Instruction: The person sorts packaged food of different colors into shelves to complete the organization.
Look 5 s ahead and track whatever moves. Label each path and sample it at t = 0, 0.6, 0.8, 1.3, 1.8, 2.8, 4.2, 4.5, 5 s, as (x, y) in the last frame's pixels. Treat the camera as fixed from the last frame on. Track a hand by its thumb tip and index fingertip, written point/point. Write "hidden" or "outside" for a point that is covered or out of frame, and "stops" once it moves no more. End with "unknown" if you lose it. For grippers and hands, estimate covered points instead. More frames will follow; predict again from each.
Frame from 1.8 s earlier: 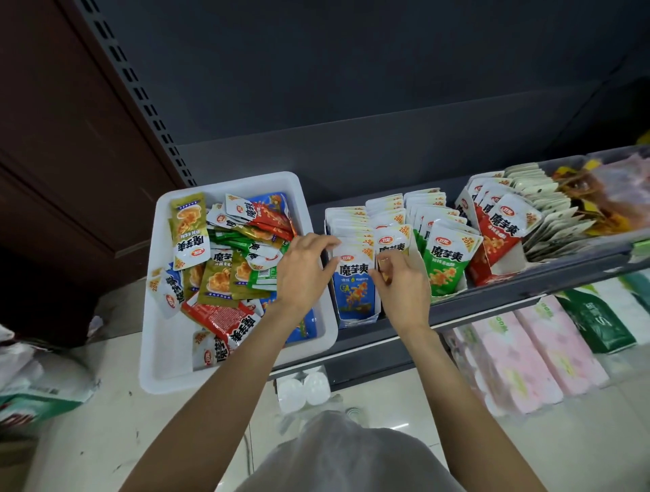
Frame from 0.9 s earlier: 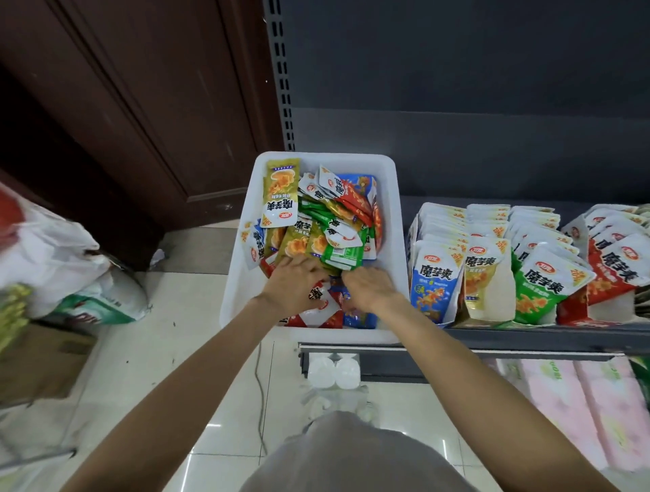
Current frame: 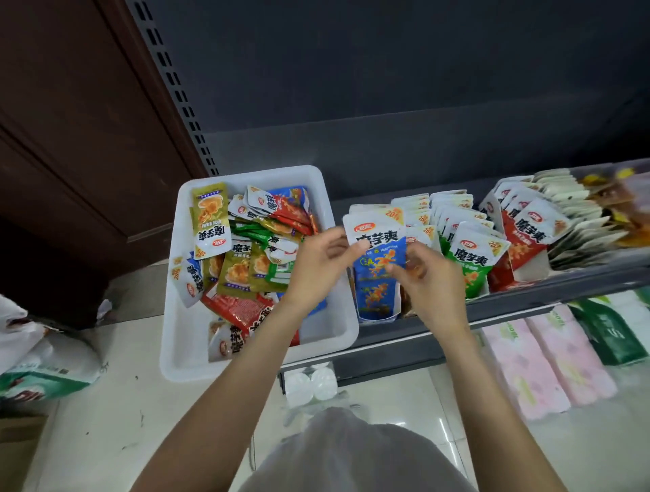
blue snack packet: (377, 246) (376, 284) (371, 289) (371, 289) (371, 289) (371, 289) hidden hidden hidden
blue snack packet: (318, 305) (318, 305) (318, 305) (318, 305) (304, 322) (382, 256) (378, 285) stops
red snack packet: (242, 309) (242, 309) (242, 309) (242, 309) (242, 309) (242, 309) (242, 309) (245, 319) (313, 265)
left hand: (364, 243)/(368, 232) (361, 254)/(360, 241) (314, 244)/(314, 238) (270, 320)/(264, 274) (263, 325)/(262, 272) (364, 252)/(355, 250) (254, 298)/(253, 282) (252, 326)/(255, 289) (301, 277)/(305, 269)
right hand: (387, 264)/(396, 262) (392, 281)/(400, 275) (386, 268)/(395, 261) (299, 286)/(290, 290) (307, 310)/(297, 288) (392, 252)/(399, 250) (288, 293)/(288, 278) (276, 325)/(269, 293) (352, 245)/(351, 229)

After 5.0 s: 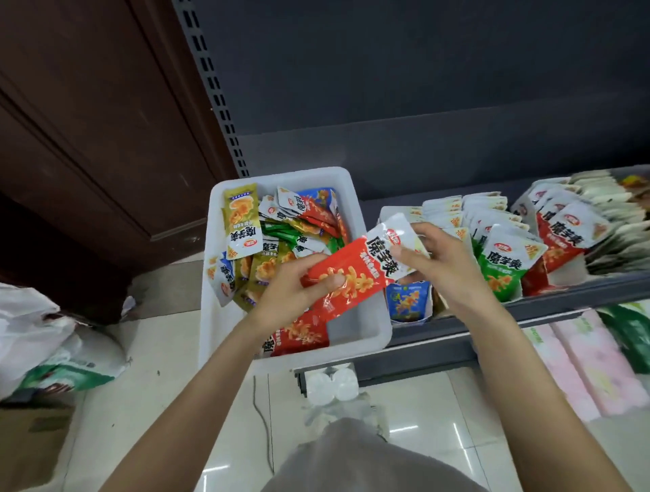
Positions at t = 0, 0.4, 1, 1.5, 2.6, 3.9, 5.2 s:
red snack packet: (364, 267) (612, 257) (587, 244) (570, 246) (570, 246) (570, 246) hidden
red snack packet: (307, 210) (307, 210) (307, 210) (307, 210) (298, 206) (554, 260) (581, 258)
left hand: (341, 278)/(344, 270) (538, 248)/(529, 245) (587, 217)/(579, 210) (589, 191)/(587, 206) (282, 225)/(276, 208) (537, 248)/(553, 246) (426, 228)/(419, 229)
right hand: (392, 247)/(390, 231) outside/(649, 243) (605, 229)/(598, 216) (625, 218)/(618, 211) (309, 225)/(299, 202) (571, 255)/(566, 258) (468, 247)/(458, 241)

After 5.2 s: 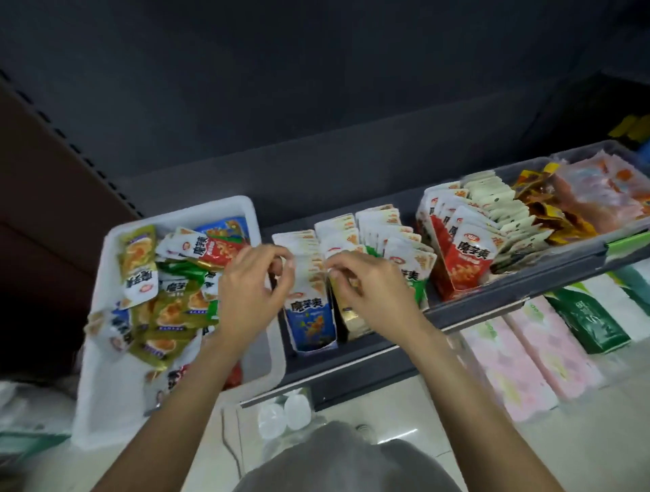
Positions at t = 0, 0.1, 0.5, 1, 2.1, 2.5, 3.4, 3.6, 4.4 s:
red snack packet: (208, 249) (208, 249) (193, 249) (191, 271) (506, 257) (464, 256) (456, 264) stops
red snack packet: (188, 377) (188, 377) (188, 377) (188, 377) (188, 377) (188, 377) (188, 377) (199, 379) (211, 286)
left hand: (289, 259)/(288, 259) (242, 290)/(239, 278) (183, 279)/(177, 268) (178, 272)/(180, 271) (486, 244)/(487, 237) (455, 227)/(457, 217) (198, 361)/(197, 333) (195, 364)/(196, 334) (195, 294)/(196, 281)
right hand: (334, 271)/(325, 266) (286, 279)/(276, 277) (218, 266)/(209, 238) (201, 287)/(202, 255) (521, 255)/(532, 254) (487, 245)/(491, 236) (223, 333)/(221, 327) (214, 356)/(215, 335) (257, 297)/(254, 283)

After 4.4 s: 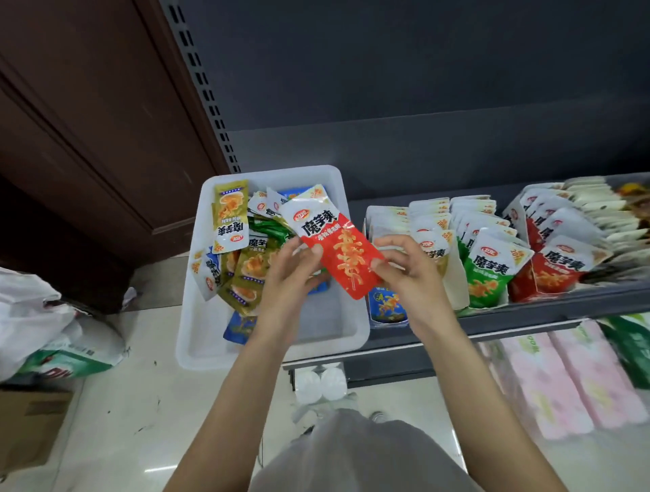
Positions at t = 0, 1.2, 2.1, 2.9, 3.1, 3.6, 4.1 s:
red snack packet: (331, 240) (572, 268) (563, 270) stops
gold snack packet: (300, 227) (300, 227) (300, 227) (300, 227) (291, 229) (283, 239) (327, 254)
gold snack packet: (231, 216) (231, 216) (231, 216) (231, 216) (241, 221) (258, 236) (263, 261)
left hand: (319, 245)/(315, 234) (586, 241)/(585, 237) (520, 200)/(523, 195) (272, 275)/(270, 248) (269, 274)/(267, 250) (271, 254)/(263, 237) (325, 256)/(320, 240)
right hand: (370, 259)/(373, 245) (614, 256)/(603, 254) (612, 240)/(598, 234) (299, 267)/(296, 225) (306, 250)/(296, 231) (294, 252)/(303, 235) (339, 249)/(346, 239)

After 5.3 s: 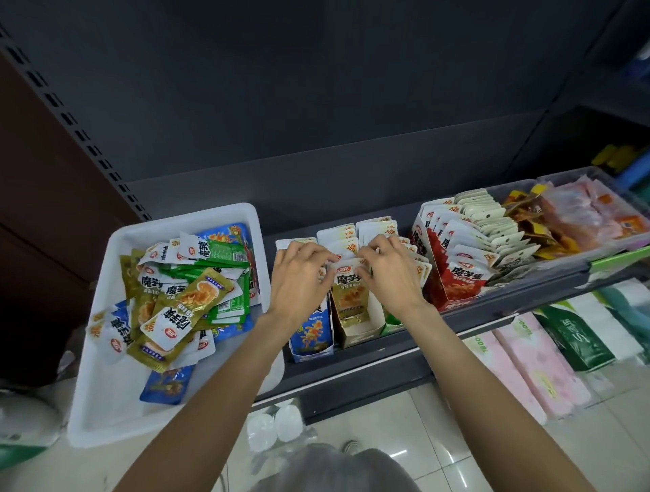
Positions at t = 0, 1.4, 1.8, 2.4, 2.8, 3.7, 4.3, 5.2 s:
gold snack packet: (350, 291) (218, 332) (218, 332) hidden hidden hidden hidden hidden
gold snack packet: (187, 308) (179, 307) (306, 282) (359, 297) (353, 309) stops
green snack packet: (213, 252) (213, 252) (213, 252) (213, 252) (213, 252) (207, 259) (232, 284) (403, 287)
left hand: (333, 266)/(334, 258) (147, 309)/(133, 289) (281, 275)/(273, 277) (345, 278)/(345, 266) (317, 267)/(321, 258) (183, 318)/(178, 304) (204, 300)/(199, 278) (393, 266)/(391, 258)
right hand: (361, 271)/(364, 255) (195, 299)/(195, 291) (309, 290)/(317, 274) (366, 289)/(377, 281) (366, 286)/(370, 263) (216, 266)/(211, 257) (238, 276)/(236, 257) (425, 270)/(426, 266)

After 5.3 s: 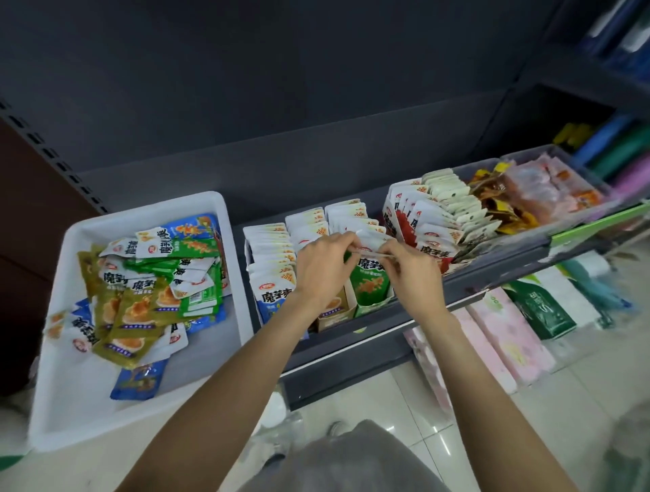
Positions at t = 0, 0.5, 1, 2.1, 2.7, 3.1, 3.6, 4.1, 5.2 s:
green snack packet: (176, 246) (176, 246) (164, 242) (200, 299) (383, 272) (373, 281) (368, 275) stops
green snack packet: (168, 268) (168, 268) (168, 268) (168, 268) (168, 268) (168, 268) (168, 268) (175, 265) (220, 286)
left hand: (361, 249)/(360, 241) (201, 273)/(204, 273) (158, 310)/(156, 294) (198, 270)/(187, 260) (385, 253)/(383, 248) (359, 259)/(357, 250) (315, 252)/(317, 240) (165, 319)/(163, 303) (180, 288)/(179, 273)
right hand: (383, 258)/(382, 253) (291, 259)/(279, 247) (180, 259)/(168, 232) (228, 274)/(231, 276) (414, 260)/(415, 262) (390, 264)/(392, 260) (362, 254)/(363, 245) (178, 271)/(174, 262) (208, 260)/(206, 248)

